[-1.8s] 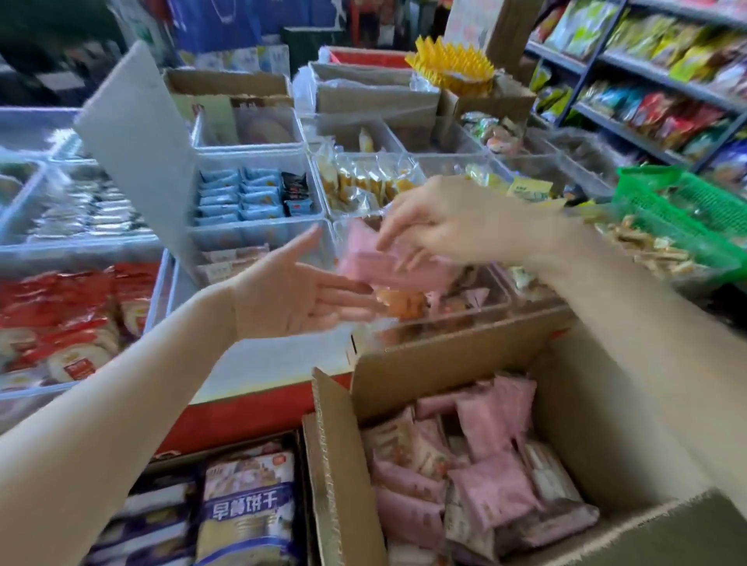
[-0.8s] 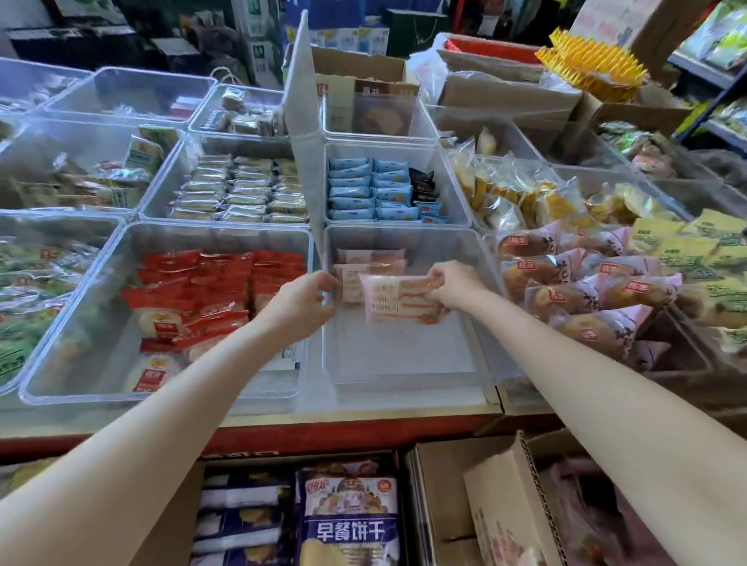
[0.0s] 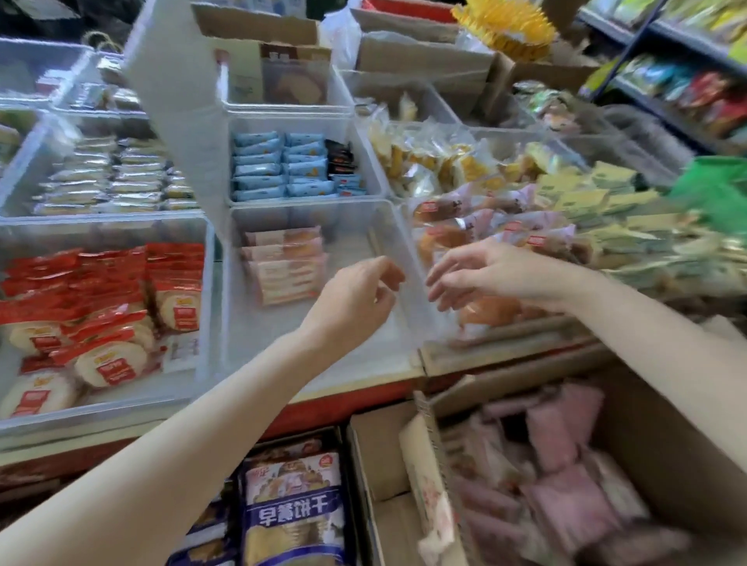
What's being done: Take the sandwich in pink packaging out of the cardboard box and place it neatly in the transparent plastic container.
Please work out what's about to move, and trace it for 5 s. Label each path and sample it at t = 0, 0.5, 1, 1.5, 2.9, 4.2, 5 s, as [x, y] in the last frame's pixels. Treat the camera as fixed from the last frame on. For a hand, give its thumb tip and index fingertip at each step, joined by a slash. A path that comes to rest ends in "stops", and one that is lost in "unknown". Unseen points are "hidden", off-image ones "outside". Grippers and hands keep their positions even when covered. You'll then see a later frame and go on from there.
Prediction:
pink wrapped sandwich: [551, 434] [546, 433] [570, 430] [411, 266] [296, 287] stops
pink wrapped sandwich: [484, 498] [484, 498] [484, 498] [484, 498] [484, 498] [624, 361] [294, 254]
left hand: [380, 288]/[398, 277] [566, 416]/[575, 411] [589, 416]/[573, 423] [420, 283]/[425, 269] [405, 304]/[437, 308] [585, 373]/[566, 325] [236, 274]/[216, 244]
right hand: [442, 281]/[428, 289] [577, 429]/[552, 406] [644, 398]/[609, 408] [501, 211]/[481, 208] [495, 279]/[483, 287] [676, 325]/[676, 332] [329, 257]/[321, 240]

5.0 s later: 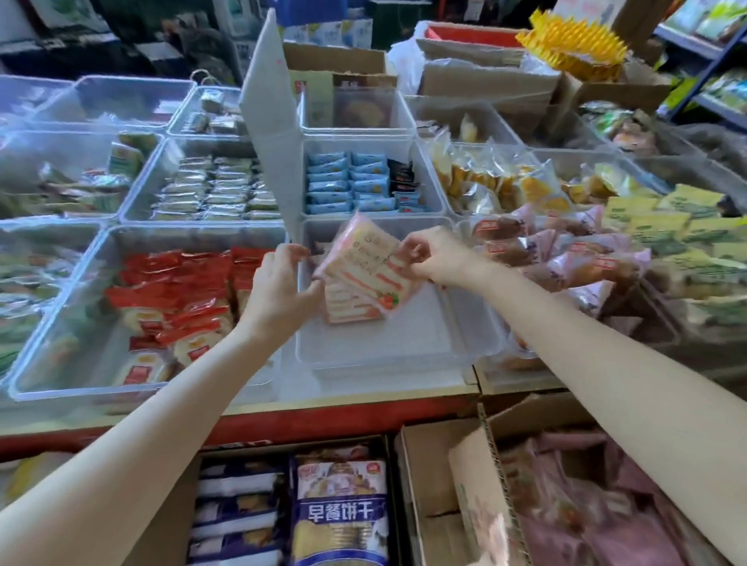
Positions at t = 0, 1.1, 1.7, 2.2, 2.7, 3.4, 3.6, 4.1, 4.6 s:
pink wrapped sandwich: [369, 264] [360, 310] stops
pink wrapped sandwich: [636, 541] [636, 541] outside [669, 529] [545, 331] [333, 263] [346, 263] [371, 322] [378, 328]
left hand: [321, 278]/[306, 251] [600, 383]/[620, 385] [583, 482]/[580, 477] [624, 502]/[601, 479] [517, 327]/[522, 289] [319, 273]/[281, 232] [328, 272]/[333, 248] [325, 287]/[341, 271] [358, 313]/[372, 295]
right hand: [403, 268]/[395, 252] [635, 350]/[608, 359] [628, 550]/[588, 507] [653, 504]/[646, 496] [558, 324]/[535, 345] [353, 285]/[352, 275] [378, 265]/[398, 246] [390, 316]/[384, 304] [416, 306]/[399, 296]

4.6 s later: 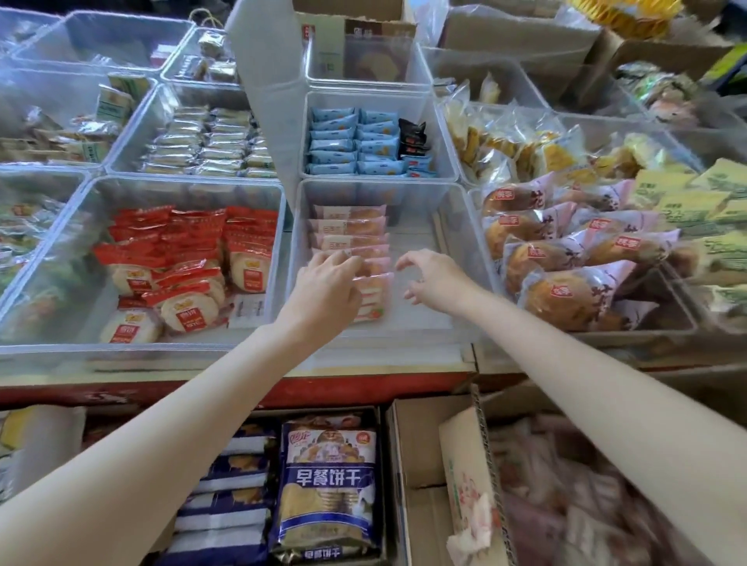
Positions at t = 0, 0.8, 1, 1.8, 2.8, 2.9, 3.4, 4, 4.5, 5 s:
pink wrapped sandwich: [370, 298] [351, 290] stops
pink wrapped sandwich: hidden hidden hidden [524, 291] [347, 257] [346, 264] [354, 299] [349, 311] stops
left hand: [348, 281]/[365, 263] [567, 455]/[558, 442] [568, 452]/[564, 444] [548, 316]/[538, 310] [325, 263]/[332, 265] [328, 263]/[331, 258] [307, 258]/[321, 255] [342, 277]/[355, 277] [604, 421]/[616, 429] [578, 470]/[582, 473]
right hand: [413, 277]/[395, 266] [572, 501]/[544, 487] [557, 492]/[553, 493] [662, 205]/[639, 196] [362, 251]/[387, 210] [372, 240]/[375, 157] [389, 269]/[375, 267] [387, 290]/[368, 280] [637, 463]/[644, 489] [544, 542]/[531, 526]

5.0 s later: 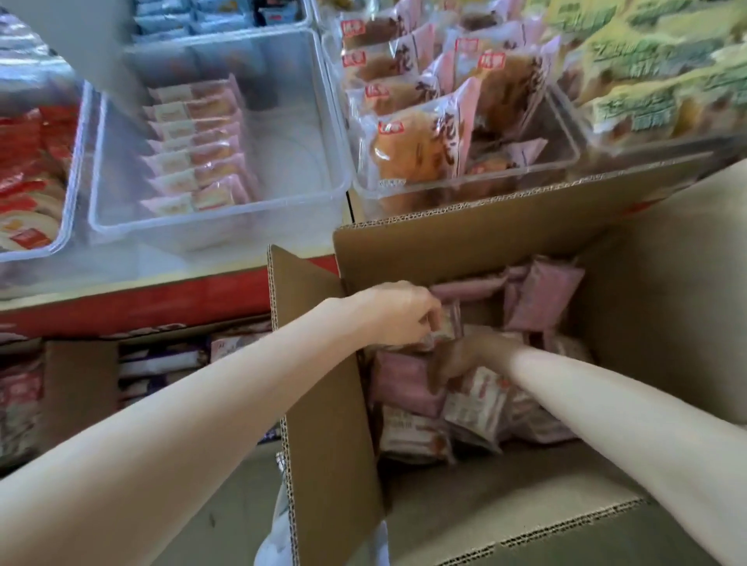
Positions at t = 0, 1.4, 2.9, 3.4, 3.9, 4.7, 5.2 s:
pink wrapped sandwich: [406, 382] [39, 78] [191, 209] [205, 218] stops
pink wrapped sandwich: hidden hidden hidden hidden [404, 324] [297, 136] [218, 182]
left hand: [425, 322]/[438, 325] outside [81, 172]/[105, 163] [394, 274]/[413, 275] [396, 300]/[402, 300] [201, 158]/[230, 148] [120, 152]/[103, 153]
right hand: [428, 396]/[427, 386] [63, 50]/outside [164, 190]/[159, 182] [428, 278]/[421, 299] [409, 318]/[415, 298] [294, 28]/[283, 48] [112, 119]/[64, 75]

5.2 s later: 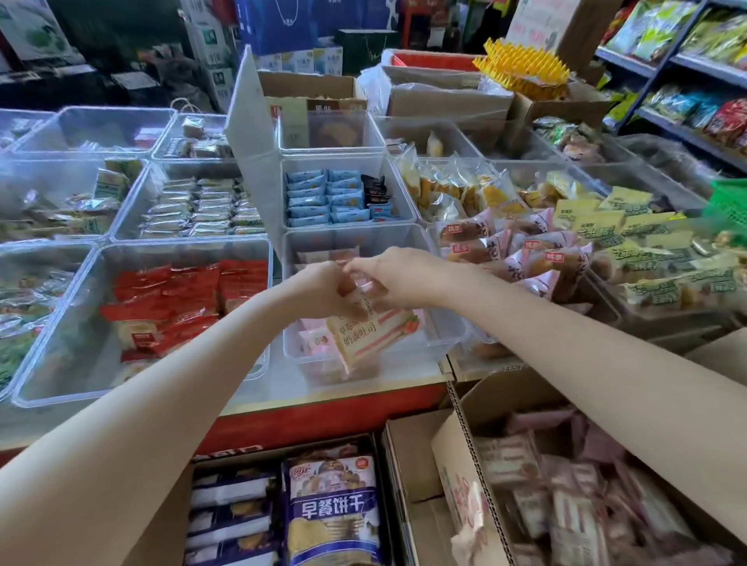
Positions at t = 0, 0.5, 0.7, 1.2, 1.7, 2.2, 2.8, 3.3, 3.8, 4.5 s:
pink wrapped sandwich: [371, 327] [383, 255] [378, 262] [383, 271] [384, 263] stops
pink wrapped sandwich: [577, 528] [577, 528] [577, 528] [577, 528] [577, 528] [583, 540] [580, 361] [417, 264] [378, 279] [402, 284]
left hand: [364, 315]/[348, 315] [356, 306]/[357, 292] [345, 317]/[345, 303] [361, 301]/[363, 285] [582, 426]/[587, 429] [539, 461]/[525, 454] [570, 363]/[549, 364] [373, 270]/[376, 260] [333, 342]/[341, 331] [537, 369]/[547, 374]
right hand: [375, 298]/[342, 271] [401, 232]/[393, 228] [397, 243]/[386, 234] [399, 259]/[388, 250] [595, 425]/[590, 435] [575, 510]/[548, 480] [589, 303]/[569, 298] [431, 246]/[422, 238] [394, 268]/[394, 259] [566, 321]/[568, 338]

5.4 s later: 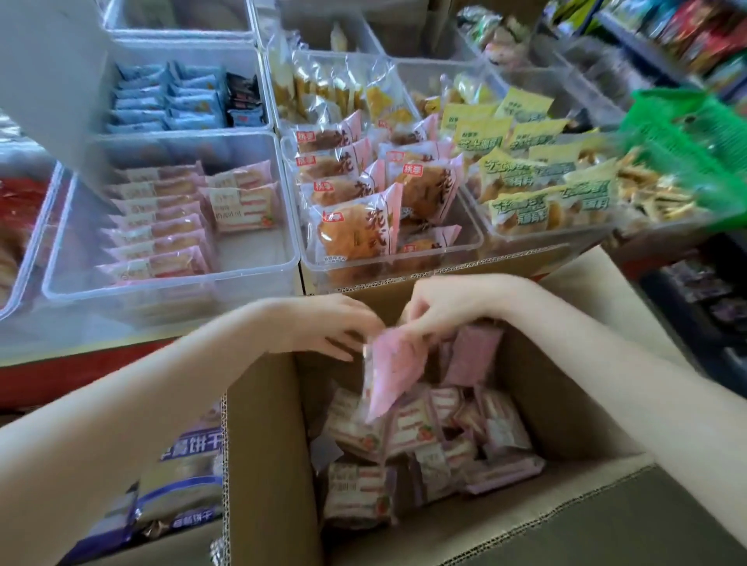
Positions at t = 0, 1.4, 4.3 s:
pink wrapped sandwich: [392, 369] [179, 202] hidden
left hand: [382, 333]/[394, 336] [160, 181]/[164, 160] [219, 224]/[229, 200]
right hand: [407, 340]/[418, 360] [181, 155]/[163, 146] [236, 151]/[222, 123]

